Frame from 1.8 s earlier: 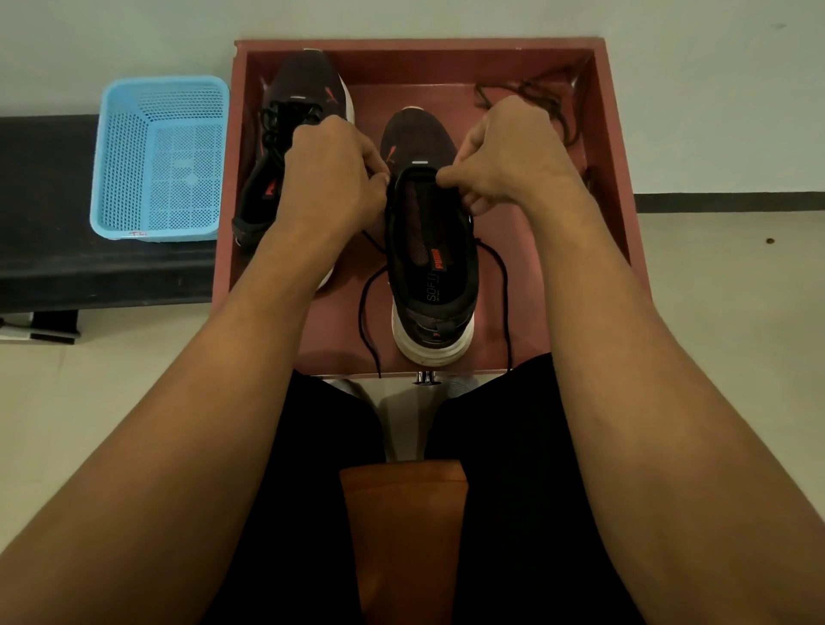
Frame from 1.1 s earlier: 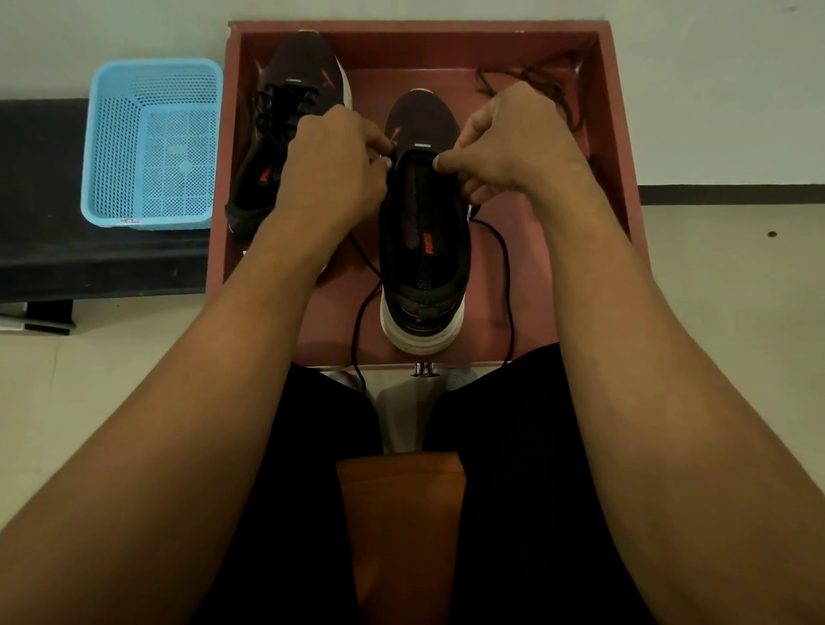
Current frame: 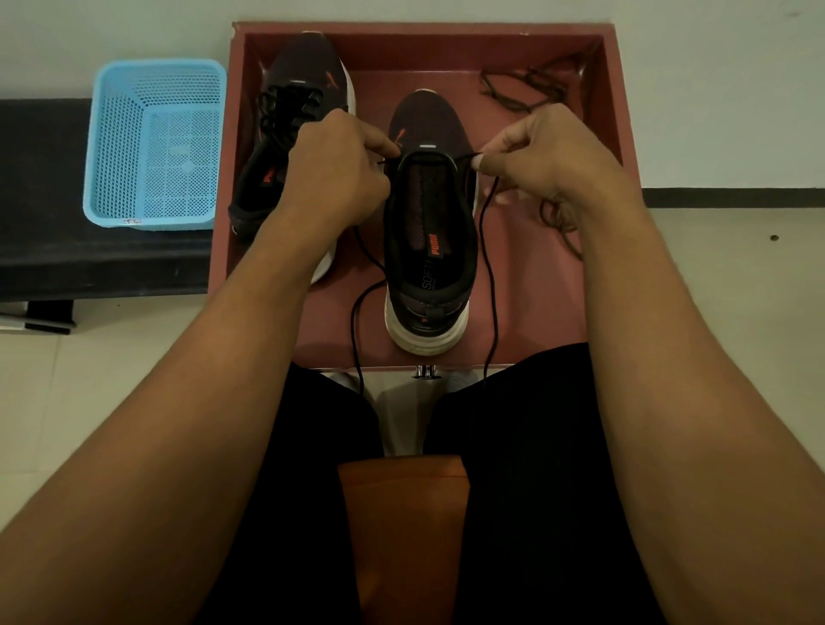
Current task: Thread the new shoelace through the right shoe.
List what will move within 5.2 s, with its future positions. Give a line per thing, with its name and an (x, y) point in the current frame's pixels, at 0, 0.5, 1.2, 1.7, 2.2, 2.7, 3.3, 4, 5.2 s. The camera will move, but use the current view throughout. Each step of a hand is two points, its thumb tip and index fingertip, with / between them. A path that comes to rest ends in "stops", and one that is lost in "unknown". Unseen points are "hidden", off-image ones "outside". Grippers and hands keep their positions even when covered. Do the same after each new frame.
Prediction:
black shoelace: (449, 156) (447, 155) (458, 149) (430, 101) (421, 95) (432, 73) (450, 168) (454, 180) (401, 169)
left hand: (373, 165)/(395, 148) (391, 153)/(390, 152) (390, 133)/(394, 131) (431, 102)/(438, 105) (396, 42)/(401, 41) (400, 100)/(395, 106) (398, 126)/(402, 138) (414, 169)/(390, 164) (393, 166)/(395, 154)
right hand: (481, 159)/(478, 169) (471, 162)/(476, 189) (464, 101)/(475, 144) (444, 73)/(452, 92) (440, 115)/(444, 120) outside/(592, 27) (488, 56)/(482, 52) (444, 100)/(445, 120) (404, 164)/(403, 161)

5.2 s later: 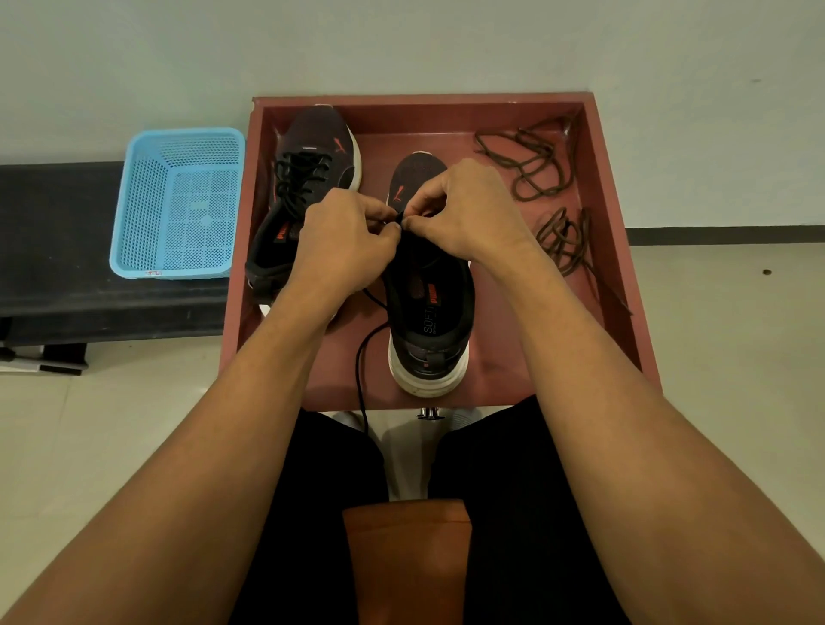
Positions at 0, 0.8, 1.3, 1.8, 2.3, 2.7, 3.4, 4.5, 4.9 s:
black sneaker with white sole: (428, 277) (431, 275) (430, 274) (430, 273) (432, 276) (430, 277) (430, 277) (432, 279) (440, 263)
black shoelace: (402, 224) (396, 214) (433, 214) (436, 219) (427, 221) (386, 228) (404, 221) (403, 220) (390, 234)
left hand: (395, 223)/(397, 211) (357, 230)/(355, 234) (387, 219)/(395, 216) (382, 219)/(396, 212) (372, 225)/(376, 230) (322, 246)/(317, 243) (379, 235)/(380, 235) (382, 224)/(386, 230) (363, 264)/(363, 274)
right hand: (405, 219)/(404, 217) (414, 227)/(419, 216) (463, 224)/(469, 233) (480, 238)/(467, 232) (458, 236)/(452, 229) (452, 240)/(450, 233) (451, 242)/(450, 235) (441, 225)/(453, 230) (464, 210)/(463, 213)

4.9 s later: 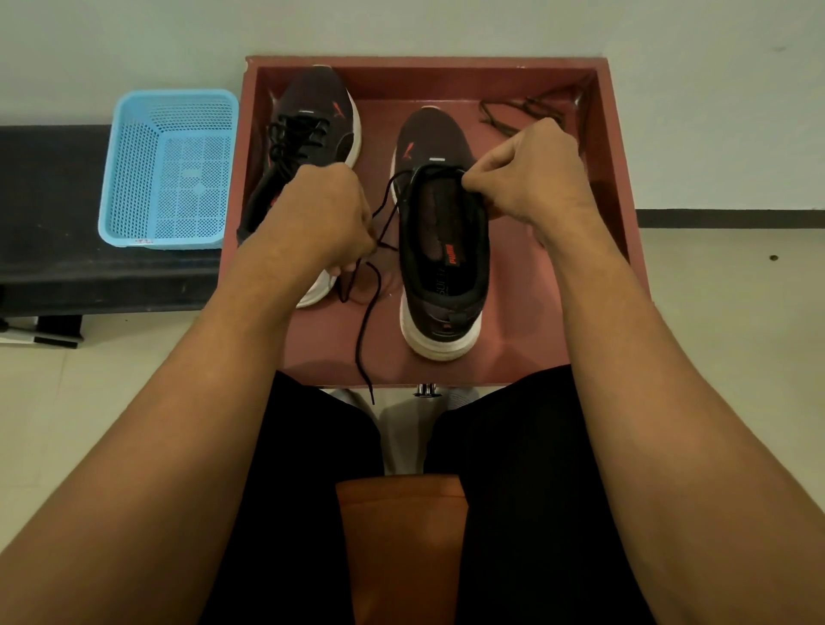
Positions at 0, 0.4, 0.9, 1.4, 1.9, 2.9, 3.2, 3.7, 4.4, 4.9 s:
black shoelace: (389, 204) (397, 212) (394, 219) (398, 229) (391, 219) (390, 244) (389, 244) (390, 247) (439, 184) (439, 189)
left hand: (361, 235)/(361, 245) (390, 203)/(394, 195) (377, 206)/(399, 180) (393, 187)/(382, 175) (392, 93)/(391, 101) (436, 147)/(436, 134) (441, 153)/(445, 131) (438, 147)/(436, 149) (436, 182)/(432, 183) (433, 186)/(430, 185)
right hand: (467, 180)/(467, 183) (466, 178)/(467, 179) (464, 179)/(464, 179) (459, 173)/(461, 172) (383, 199)/(384, 188) (433, 137)/(440, 164) (435, 138)/(446, 163) (458, 115)/(464, 155) (463, 185)/(463, 191) (450, 190)/(452, 193)

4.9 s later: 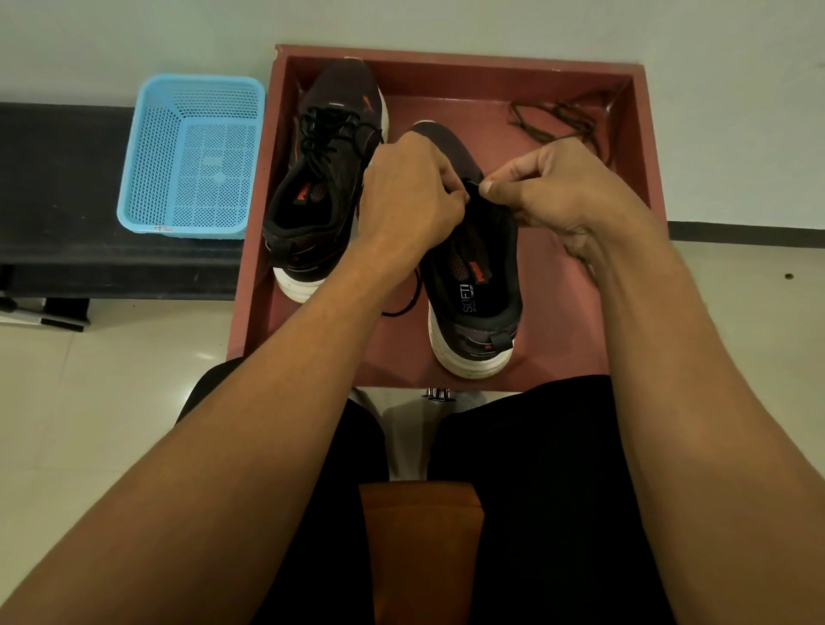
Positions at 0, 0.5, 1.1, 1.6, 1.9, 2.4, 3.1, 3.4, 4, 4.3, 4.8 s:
black shoelace: (469, 191) (473, 193) (476, 187) (449, 188) (451, 178) (450, 178) (454, 180) (455, 179) (471, 181) (462, 180) (470, 184)
left hand: (464, 187)/(461, 185) (470, 193)/(467, 188) (477, 199)/(461, 174) (460, 232)/(402, 239) (441, 207)/(416, 227) (429, 204)/(410, 227) (424, 207)/(399, 226) (427, 207)/(401, 227) (449, 169)/(412, 183) (415, 185)/(420, 187) (395, 189)/(395, 198)
right hand: (480, 192)/(483, 195) (486, 195)/(483, 199) (498, 182)/(498, 209) (527, 184)/(523, 176) (493, 192)/(484, 184) (498, 195)/(494, 194) (506, 212)/(511, 213) (499, 198)/(496, 193) (498, 196)/(492, 189) (496, 192)/(493, 190) (517, 197)/(517, 200)

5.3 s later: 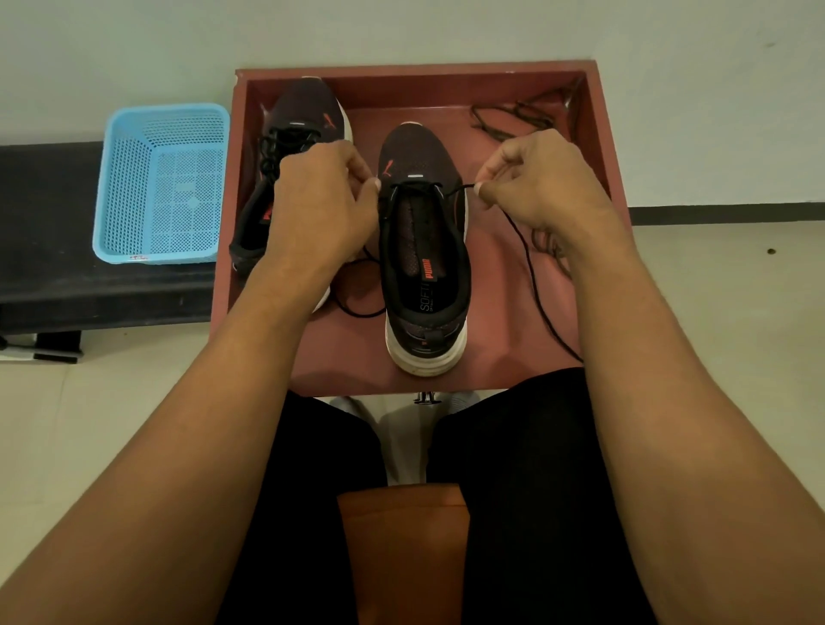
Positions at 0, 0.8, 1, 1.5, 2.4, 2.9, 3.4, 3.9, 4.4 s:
black shoelace: (441, 189) (437, 134) (436, 148) (465, 176) (424, 187) (401, 193) (397, 202) (395, 196) (410, 185)
left hand: (375, 177)/(372, 181) (439, 155)/(429, 176) (440, 164)/(427, 179) (447, 219)/(434, 228) (403, 205)/(385, 204) (384, 205)/(383, 207) (390, 206)/(387, 200) (376, 200)/(385, 196) (382, 197)/(384, 200)
right hand: (475, 186)/(474, 186) (451, 116)/(453, 113) (454, 127)/(456, 125) (487, 126)/(490, 125) (432, 166)/(432, 152) (413, 204)/(410, 200) (401, 206)/(404, 206) (401, 199)/(401, 189) (447, 196)/(465, 209)

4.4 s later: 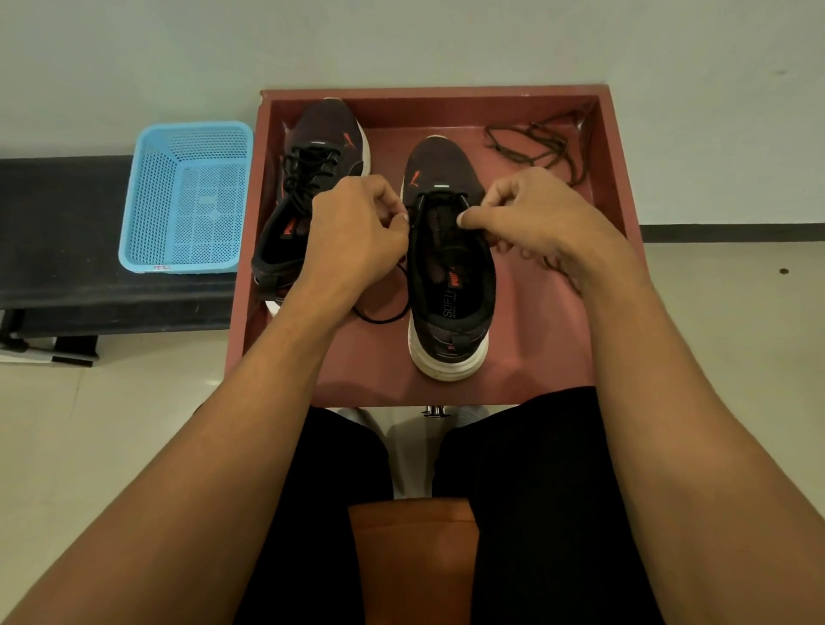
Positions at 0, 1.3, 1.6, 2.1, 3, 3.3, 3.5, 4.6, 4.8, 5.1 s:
black shoelace: (425, 204) (425, 205) (413, 209) (426, 205) (417, 211) (411, 212) (408, 212) (404, 180) (397, 178) (422, 168)
left hand: (398, 215)/(400, 218) (402, 219)/(413, 209) (384, 264)/(387, 258) (410, 223)/(416, 214) (391, 229)/(416, 219) (381, 202)/(389, 206) (399, 222)/(389, 198) (369, 164)/(385, 157) (419, 174)/(418, 158) (414, 167)/(416, 162)
right hand: (462, 215)/(479, 227) (470, 216)/(485, 227) (470, 216)/(484, 227) (469, 220)/(483, 229) (468, 217)/(484, 223) (467, 214)/(480, 214) (465, 206)/(475, 209) (481, 118)/(469, 161) (458, 144)/(457, 182) (447, 158)/(456, 180)

